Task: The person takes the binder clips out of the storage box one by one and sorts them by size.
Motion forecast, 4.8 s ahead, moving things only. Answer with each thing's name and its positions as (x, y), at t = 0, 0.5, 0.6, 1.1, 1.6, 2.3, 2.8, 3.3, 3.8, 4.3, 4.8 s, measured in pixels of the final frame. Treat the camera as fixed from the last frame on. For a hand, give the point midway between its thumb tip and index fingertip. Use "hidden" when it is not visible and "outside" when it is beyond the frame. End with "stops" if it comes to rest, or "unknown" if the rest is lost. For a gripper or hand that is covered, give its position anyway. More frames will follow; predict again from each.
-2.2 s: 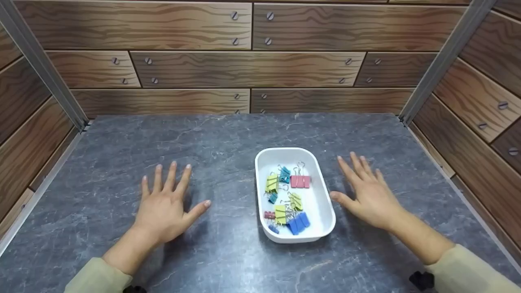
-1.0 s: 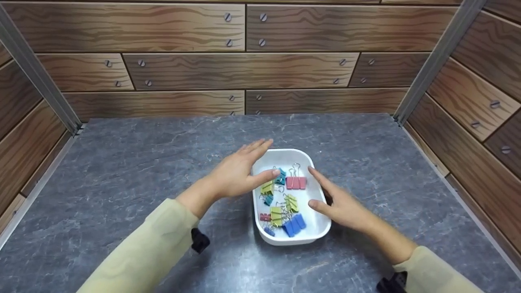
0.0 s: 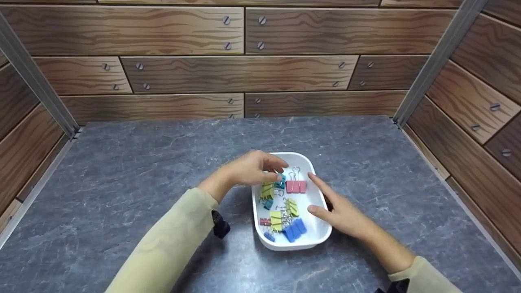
large yellow binder clip: (267, 190) (267, 190) (267, 190) (267, 190) (263, 194) (269, 177) (241, 157) (227, 160) (229, 168) (230, 172) (231, 174)
left hand: (291, 176) (291, 183) (290, 184) (289, 185) (288, 186) (286, 164) (256, 142) (240, 146) (240, 155) (240, 160) (240, 160)

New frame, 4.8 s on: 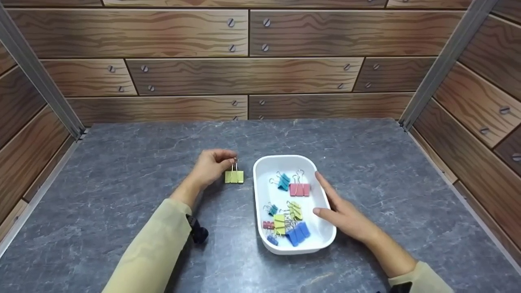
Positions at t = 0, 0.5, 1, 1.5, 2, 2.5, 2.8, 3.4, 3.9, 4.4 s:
large pink binder clip: (300, 190) (300, 190) (300, 190) (300, 190) (300, 190) (300, 190) (300, 190) (300, 190) (302, 186) (293, 164)
left hand: (243, 162) (258, 151) (294, 157) (308, 165) (308, 170) (309, 173) (309, 175) (309, 175) (310, 171) (298, 151)

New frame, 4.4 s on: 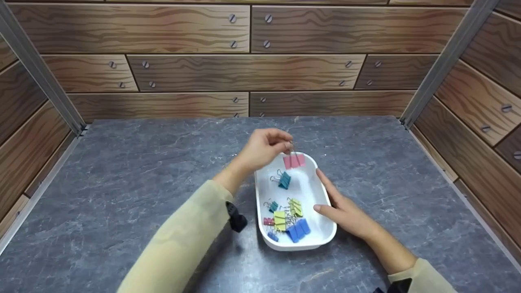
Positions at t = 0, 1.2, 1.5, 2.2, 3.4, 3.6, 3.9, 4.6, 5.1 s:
large pink binder clip: (294, 161) (220, 148) (216, 158) (211, 168) (212, 173) stops
left hand: (299, 148) (227, 135) (223, 145) (220, 155) (219, 161) (219, 161) (219, 160) (240, 152) (282, 179)

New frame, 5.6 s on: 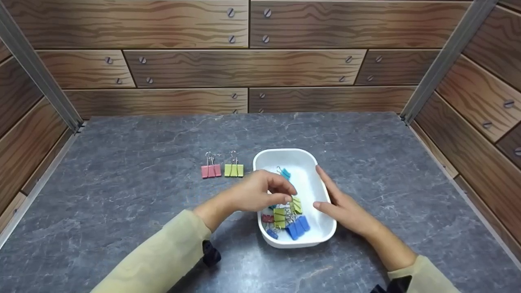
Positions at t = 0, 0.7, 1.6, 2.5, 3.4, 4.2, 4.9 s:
large blue binder clip: (298, 227) (298, 227) (297, 228) (297, 220) (298, 212) (266, 178) (213, 156)
left hand: (299, 200) (300, 211) (301, 211) (303, 205) (302, 196) (271, 163) (217, 143)

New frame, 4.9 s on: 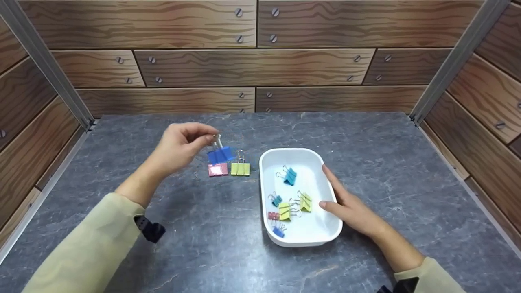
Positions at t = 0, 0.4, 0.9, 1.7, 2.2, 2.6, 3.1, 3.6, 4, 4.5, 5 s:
large blue binder clip: (220, 155) (203, 156) (195, 162) (196, 172) stops
left hand: (224, 141) (209, 143) (200, 149) (203, 158) (204, 157) (202, 157) (202, 155) (198, 140) (234, 143) (285, 166) (298, 161)

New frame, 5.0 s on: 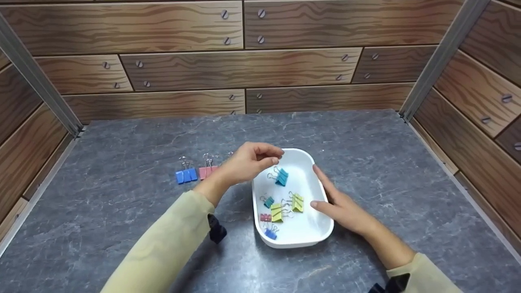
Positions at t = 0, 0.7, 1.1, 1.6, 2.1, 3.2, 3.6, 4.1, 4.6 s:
medium teal binder clip: (282, 177) (282, 177) (282, 177) (280, 179) (279, 180) (256, 159) (244, 156) (229, 163) (231, 180)
left hand: (288, 161) (287, 167) (290, 173) (288, 175) (289, 174) (261, 154) (247, 152) (235, 157) (238, 172)

